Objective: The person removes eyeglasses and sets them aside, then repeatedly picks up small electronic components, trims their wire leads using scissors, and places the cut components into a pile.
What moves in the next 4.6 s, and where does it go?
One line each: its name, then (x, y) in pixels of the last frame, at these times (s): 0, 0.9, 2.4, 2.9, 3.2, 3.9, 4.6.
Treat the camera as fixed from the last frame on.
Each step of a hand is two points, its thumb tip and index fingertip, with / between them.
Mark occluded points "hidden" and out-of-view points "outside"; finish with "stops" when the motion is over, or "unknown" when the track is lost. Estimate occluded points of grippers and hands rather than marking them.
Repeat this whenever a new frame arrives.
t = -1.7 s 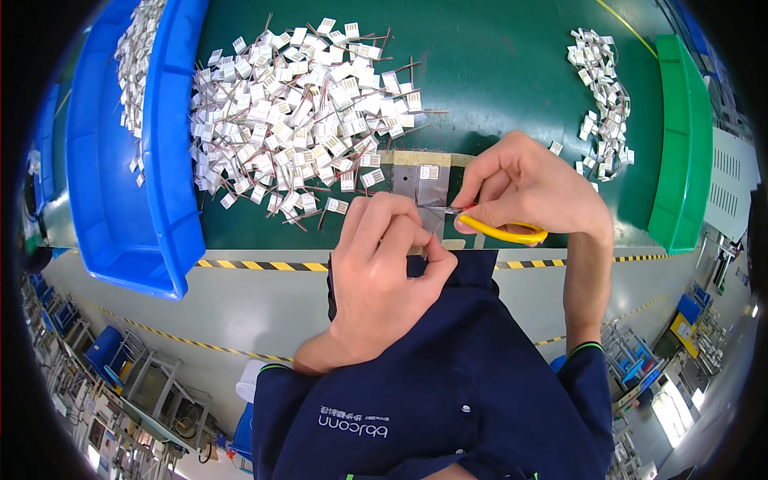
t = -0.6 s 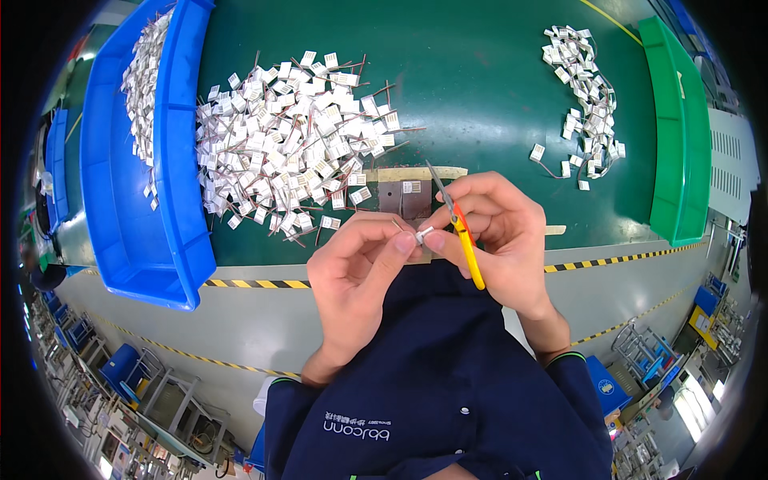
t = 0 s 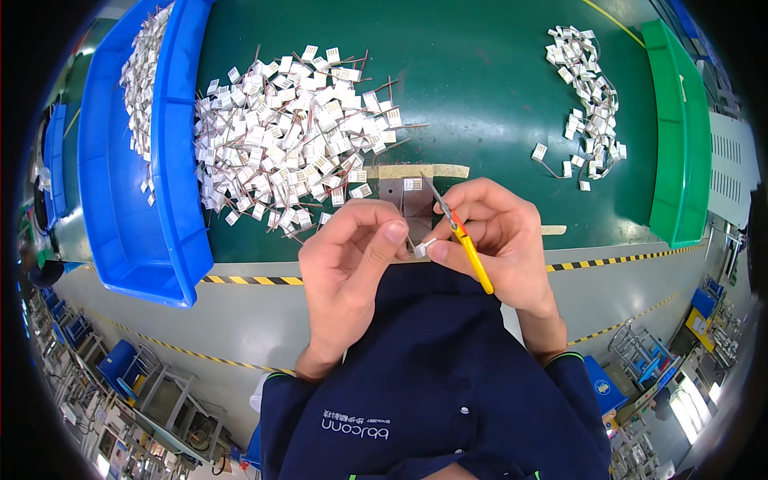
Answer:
yellow and orange scissors: (463, 238) (469, 239) (486, 267) (488, 271) (485, 269) (466, 246) (468, 235)
white connector with wire lead: (424, 248) (425, 232) (418, 272) (420, 280) (419, 279) (416, 271) (340, 207)
left hand: (398, 229)/(401, 226) (409, 243)/(407, 229) (405, 251)/(399, 261) (417, 260)/(411, 262) (418, 258)/(410, 261) (409, 250)/(402, 260) (357, 226)/(332, 209)
right hand: (435, 250)/(443, 204) (436, 241)/(450, 197) (464, 277)/(458, 242) (471, 271)/(457, 255) (470, 268)/(456, 252) (447, 264)/(447, 224) (445, 246)/(451, 203)

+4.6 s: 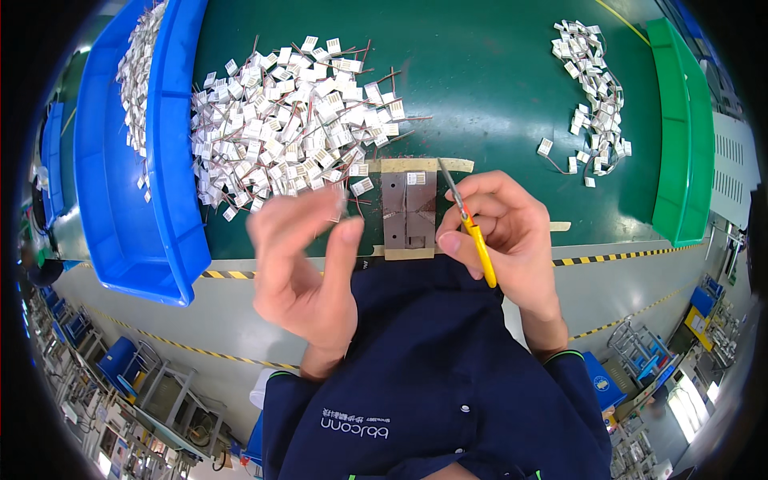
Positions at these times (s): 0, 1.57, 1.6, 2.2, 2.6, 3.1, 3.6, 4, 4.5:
yellow and orange scissors: (473, 230) (481, 230) (479, 231) (469, 255) (456, 259) (490, 276) (486, 275) (493, 277) (570, 151)
white connector with wire lead: (415, 179) (433, 226) (432, 227) (426, 249) (421, 266) (424, 285) (422, 287) (425, 283) hidden
left hand: (359, 221)/(333, 204) (416, 235)/(414, 221) (414, 234)/(413, 221) (409, 234)/(407, 232) (408, 245)/(403, 248) (423, 264)/(412, 267) (423, 264)/(401, 271) (425, 261)/(415, 265) (322, 200)/(295, 181)
right hand: (449, 242)/(455, 198) (441, 235)/(462, 194) (440, 236)/(462, 196) (428, 261)/(450, 214) (433, 272)/(445, 223) (476, 277)/(462, 262) (477, 276)/(461, 258) (482, 271)/(472, 256) (561, 155)/(579, 128)

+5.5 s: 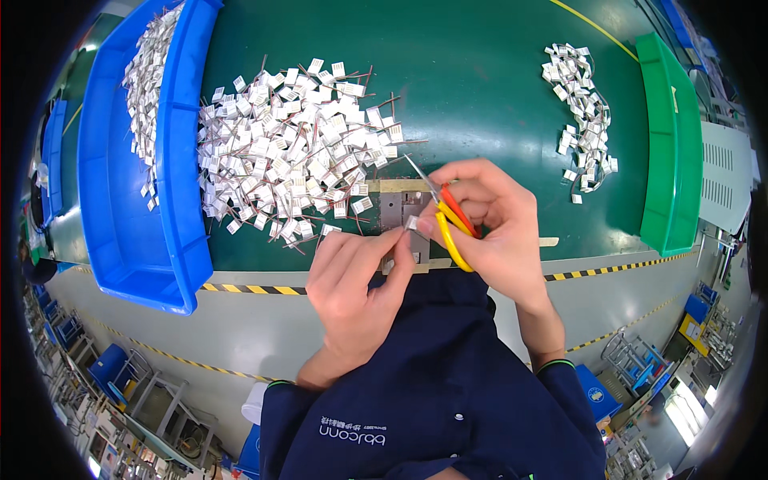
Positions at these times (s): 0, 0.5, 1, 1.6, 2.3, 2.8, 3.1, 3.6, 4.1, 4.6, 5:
yellow and orange scissors: (446, 216) (437, 184) (425, 185) (477, 240) (470, 244) (470, 245) (489, 234) (471, 234) (471, 258) (463, 270) (463, 276)
white connector with wire lead: (413, 223) (409, 200) stops
white connector with wire lead: hidden hidden hidden hidden hidden (415, 259) (429, 262) (433, 250) (429, 248) (426, 264) (421, 279)
left hand: (399, 245)/(398, 235) (393, 229)/(394, 224) (395, 232)/(390, 236) (402, 257)/(390, 263) (407, 258)/(393, 261) (417, 271)/(402, 274) (419, 262)/(409, 264) (420, 259)/(416, 246) (416, 249)/(413, 237) (410, 253)/(407, 248) (408, 261)/(406, 262)
right hand: (429, 223)/(438, 182) (422, 197)/(431, 156) (419, 197)/(417, 157) (462, 234)/(456, 220) (457, 239)/(447, 232) (456, 240)/(450, 234) (468, 250)/(460, 234) (442, 259)/(448, 211) (437, 260)/(456, 217) (431, 271)/(445, 231) (438, 282)/(447, 236)

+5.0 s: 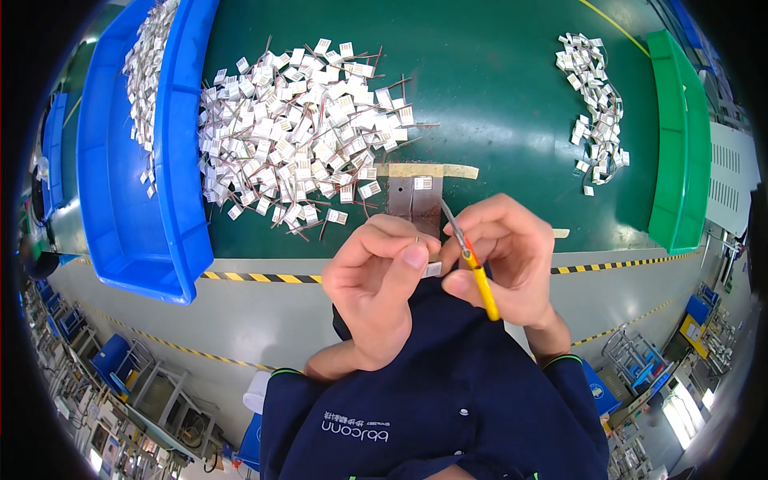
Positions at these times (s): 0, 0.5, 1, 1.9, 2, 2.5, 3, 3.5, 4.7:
yellow and orange scissors: (475, 266) (500, 282) (497, 277) (501, 247) (492, 249) (493, 237) (479, 244) (483, 206) (472, 237)
white connector with wire lead: (422, 184) (422, 184) (422, 184) (422, 184) (422, 184) (422, 184) (422, 184) (439, 206) (426, 248)
white connector with wire lead: (432, 269) (434, 289) (432, 288) (426, 285) (427, 282) (380, 173) hidden hidden hidden
left hand: (419, 249)/(416, 250) (428, 264)/(422, 271) (425, 265)/(419, 271) (423, 264)/(417, 270) (421, 262)/(413, 266) (395, 228)/(390, 193) (392, 215)/(393, 206) (395, 216)/(391, 207) (411, 250)/(398, 253)
right hand: (448, 272)/(459, 224) (478, 280)/(472, 262) (484, 282)/(468, 262) (492, 253)/(481, 229) (478, 252)/(472, 228) (477, 233)/(477, 213) (465, 238)/(465, 221) (469, 202)/(478, 174) (440, 249)/(452, 202)

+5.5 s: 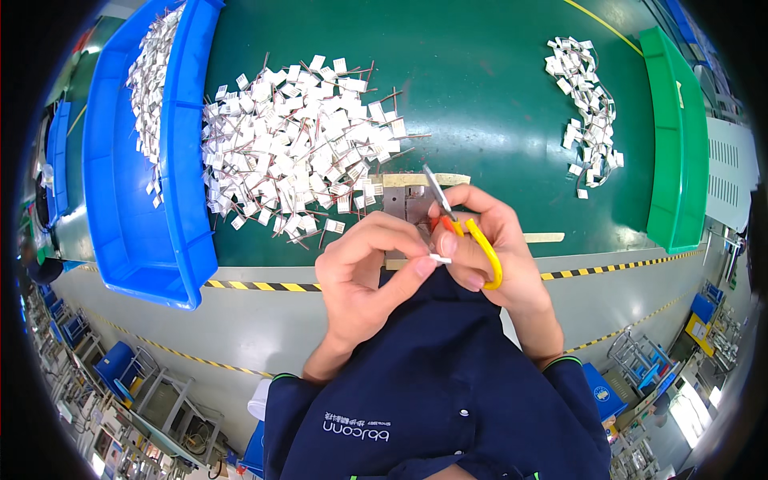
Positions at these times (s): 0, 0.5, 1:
yellow and orange scissors: (460, 232) (474, 233) (461, 255)
white connector with wire lead: (440, 258) (431, 238) (425, 255)
left hand: (432, 268)/(425, 252) (418, 246)/(415, 235) (409, 244)/(408, 242)
right hand: (440, 249)/(433, 222) (436, 249)/(453, 203) (424, 266)/(444, 217)

